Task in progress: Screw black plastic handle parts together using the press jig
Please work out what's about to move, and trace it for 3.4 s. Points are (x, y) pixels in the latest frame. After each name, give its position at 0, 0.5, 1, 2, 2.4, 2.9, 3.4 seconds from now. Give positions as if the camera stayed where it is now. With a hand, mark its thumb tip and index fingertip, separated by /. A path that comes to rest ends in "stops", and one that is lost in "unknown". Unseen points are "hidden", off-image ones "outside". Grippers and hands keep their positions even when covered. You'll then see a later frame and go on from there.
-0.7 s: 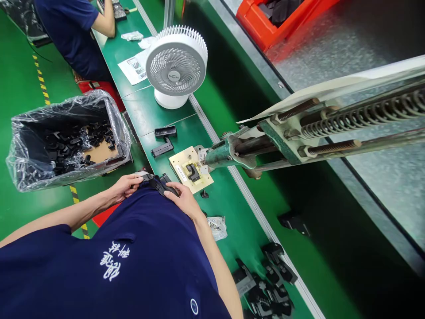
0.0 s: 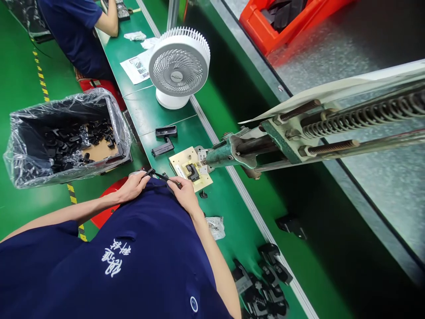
left hand: (150, 175)/(144, 185) (156, 178)/(157, 180) (155, 175)/(150, 181) (150, 169)/(152, 164) (162, 176)/(162, 175) (163, 174)/(161, 176) (161, 176)/(158, 177)
right hand: (168, 179)/(164, 179) (174, 173)/(170, 180) (182, 175)/(178, 171) (157, 183)/(160, 189) (187, 205)/(190, 219) (185, 209)/(180, 210) (196, 210)/(189, 212)

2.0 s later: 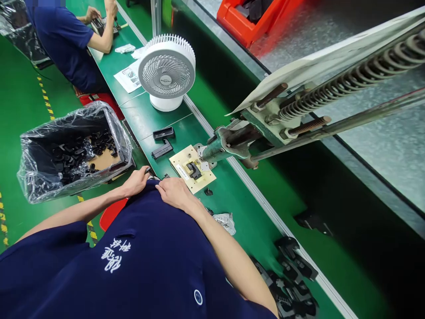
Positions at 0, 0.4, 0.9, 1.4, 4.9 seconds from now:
left hand: (149, 172)/(150, 167) (161, 178)/(161, 177) (161, 176)/(160, 178) (160, 178)/(158, 179) unknown
right hand: (156, 185)/(160, 190) (187, 203)/(192, 217) (186, 208)/(182, 209) (199, 208)/(192, 211) outside

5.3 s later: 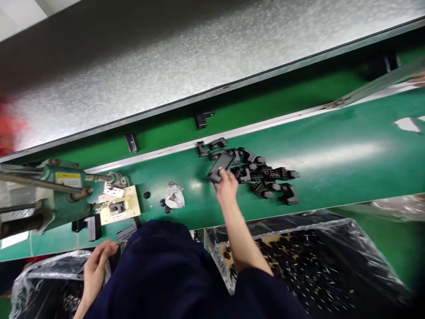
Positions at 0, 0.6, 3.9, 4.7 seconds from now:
black plastic handle body: (220, 166) (127, 235) (129, 234) (117, 226)
flat black plastic cover plate: hidden hidden (172, 204) (153, 175)
right hand: (221, 166)/(220, 169) (125, 244)/(128, 230) (167, 198)/(168, 202) (169, 193)/(172, 195)

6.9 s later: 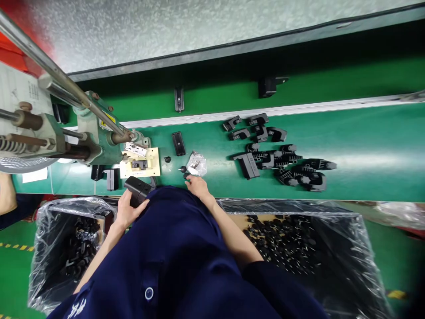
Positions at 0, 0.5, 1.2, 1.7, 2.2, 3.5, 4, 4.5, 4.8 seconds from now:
black plastic handle body: (143, 190) (143, 190) (143, 190) (143, 190) (143, 190) (137, 207) (145, 205) (156, 196) (151, 189)
black plastic handle body: (138, 191) (115, 207) (121, 200) (167, 176) (170, 176) (177, 176) (177, 176) (177, 176) hidden
black plastic clamp piece: hidden hidden hidden hidden (319, 184) (321, 186) (342, 197) (180, 201) (171, 195)
left hand: (148, 199)/(139, 195) (107, 197)/(114, 196) (116, 190)/(123, 193) (172, 176)/(166, 176) (172, 175)/(168, 171) (140, 207)/(135, 206) (147, 199)/(149, 202) (159, 191)/(161, 190) (151, 183)/(161, 179)
right hand: (186, 181)/(185, 179) (165, 166)/(163, 158) (173, 176)/(173, 178) (187, 182)/(189, 187) (187, 185)/(189, 186) (318, 180)/(319, 182) (293, 189)/(297, 182) (186, 200)/(170, 188) (174, 195)/(176, 184)

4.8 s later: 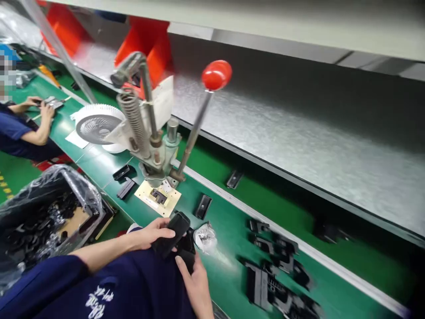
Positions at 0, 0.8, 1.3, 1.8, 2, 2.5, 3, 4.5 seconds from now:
black plastic handle body: (171, 234) (169, 232) (171, 239) (169, 247) (173, 246) (186, 248) (187, 250) (210, 216)
black plastic clamp piece: (186, 255) (201, 266) (191, 253) (185, 247) (190, 243) (204, 266) (211, 238) (226, 223)
left hand: (174, 229)/(178, 228) (181, 236)/(176, 225) (183, 229)/(180, 232) (183, 228)/(176, 243) (187, 227)/(180, 242) (197, 233)/(190, 246) (191, 225)/(202, 255) (191, 229)/(185, 225)
right hand: (177, 251)/(180, 239) (206, 273)/(192, 270) (181, 253)/(185, 260) (188, 255)/(186, 252) (191, 254)/(191, 253) (190, 267)/(193, 260) (226, 255)/(225, 237) (202, 216)/(199, 215)

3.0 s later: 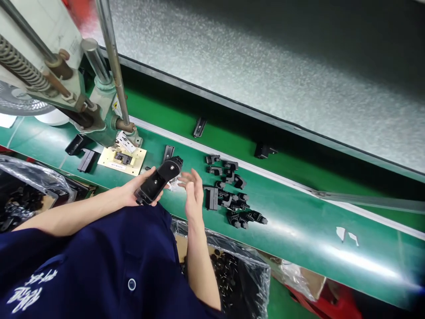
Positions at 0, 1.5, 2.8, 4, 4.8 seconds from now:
black plastic handle body: (153, 185) (172, 156) (219, 136) (149, 180) (148, 187)
black plastic clamp piece: (171, 168) (183, 158) (196, 116) stops
left hand: (157, 167)/(168, 186) (159, 171)/(155, 171) (152, 171)/(146, 171) (157, 168)/(158, 171) (154, 174)/(154, 181)
right hand: (186, 179)/(187, 168) (169, 159)/(168, 159) (219, 136)/(216, 138) (243, 203)/(244, 203) (250, 199)/(246, 202)

